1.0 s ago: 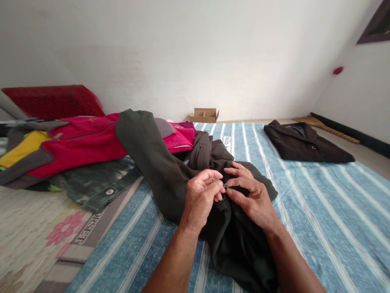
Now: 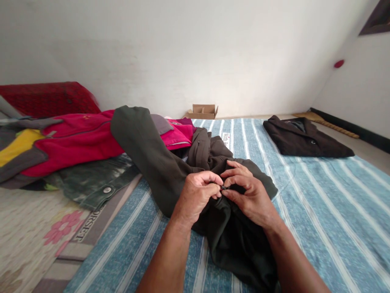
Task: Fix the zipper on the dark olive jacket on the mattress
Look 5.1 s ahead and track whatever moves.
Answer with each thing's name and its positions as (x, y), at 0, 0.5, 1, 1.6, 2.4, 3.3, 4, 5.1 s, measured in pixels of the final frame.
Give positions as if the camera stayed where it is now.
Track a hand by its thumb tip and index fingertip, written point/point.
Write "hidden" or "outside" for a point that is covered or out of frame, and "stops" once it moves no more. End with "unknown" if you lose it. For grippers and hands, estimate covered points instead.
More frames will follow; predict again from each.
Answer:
left hand: (218, 189)/(224, 186) (221, 189)/(223, 189) (224, 189)/(224, 188) (221, 186)/(222, 184) (224, 187)/(225, 184) stops
right hand: (223, 192)/(224, 192) (223, 192)/(224, 187) (229, 197)/(227, 185) (227, 192)/(226, 190) (227, 193)/(227, 192) unknown

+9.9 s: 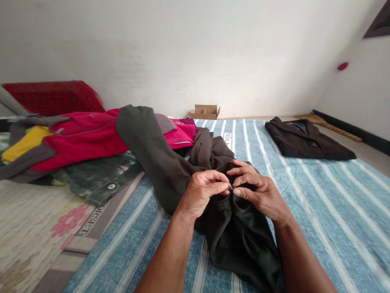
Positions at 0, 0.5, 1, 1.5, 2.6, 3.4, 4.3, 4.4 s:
left hand: (230, 185)/(229, 184) (229, 189)/(229, 186) (228, 191)/(228, 189) (228, 192)/(229, 189) (232, 194)/(227, 190) (230, 198)/(228, 193) (228, 196)/(226, 190) (227, 195)/(225, 189)
right hand: (234, 194)/(234, 190) (234, 195)/(233, 191) (232, 199)/(233, 199) (233, 200)/(233, 201) (233, 200)/(234, 203) (234, 200)/(235, 201) (239, 197)/(237, 186) (240, 195)/(238, 182)

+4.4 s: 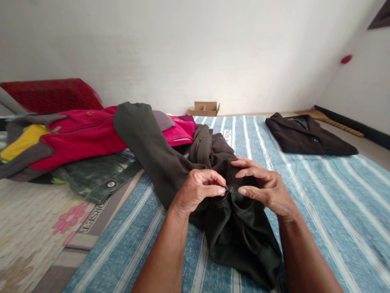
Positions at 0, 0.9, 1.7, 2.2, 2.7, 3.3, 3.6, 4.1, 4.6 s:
dark olive jacket: (222, 206) (221, 205) (221, 206) (220, 207) (220, 207) (220, 207) (220, 207) (220, 207) (213, 211)
left hand: (226, 192)/(224, 186) (225, 190)/(225, 185) (225, 191)/(226, 187) (226, 191)/(226, 188) (227, 192)/(226, 187) (227, 192)/(229, 188) (226, 193)/(228, 191) (225, 186)/(226, 188) (225, 179)/(224, 186)
right hand: (239, 192)/(237, 179) (235, 195)/(231, 183) (233, 195)/(232, 188) (234, 195)/(233, 188) (233, 195)/(232, 187) (234, 194)/(233, 189) (234, 194)/(233, 189) (233, 191)/(234, 187) (213, 196)/(223, 185)

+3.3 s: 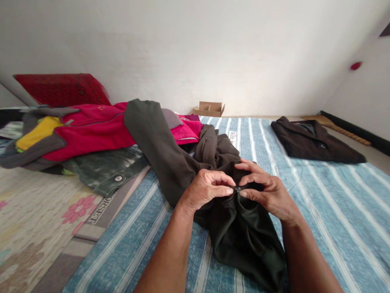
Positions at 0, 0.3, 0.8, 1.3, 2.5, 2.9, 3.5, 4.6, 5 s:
dark olive jacket: (227, 206) (227, 206) (227, 206) (219, 210) (226, 207) (227, 208) (225, 210) stops
left hand: (234, 192)/(236, 188) (233, 192)/(234, 191) (232, 185)/(233, 188) (232, 179)/(231, 186) (240, 180)/(236, 189) (240, 182)/(237, 190) (237, 188)/(241, 189) (237, 189)/(242, 187) (238, 191)/(243, 188)
right hand: (241, 194)/(241, 189) (241, 194)/(240, 189) (240, 191)/(241, 187) (219, 195)/(230, 185) (246, 195)/(240, 191) (247, 195)/(242, 191) stops

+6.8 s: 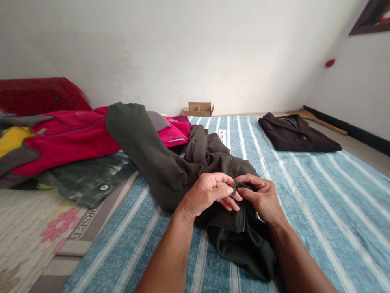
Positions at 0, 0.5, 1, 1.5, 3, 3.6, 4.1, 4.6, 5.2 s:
dark olive jacket: (216, 210) (217, 210) (217, 209) (220, 208) (225, 209) (230, 211) stops
left hand: (236, 190)/(236, 187) (237, 189)/(236, 187) (238, 192)/(235, 187) (234, 192)/(237, 189) (240, 193)/(241, 183) (245, 195)/(244, 182) (246, 196)/(244, 185) stops

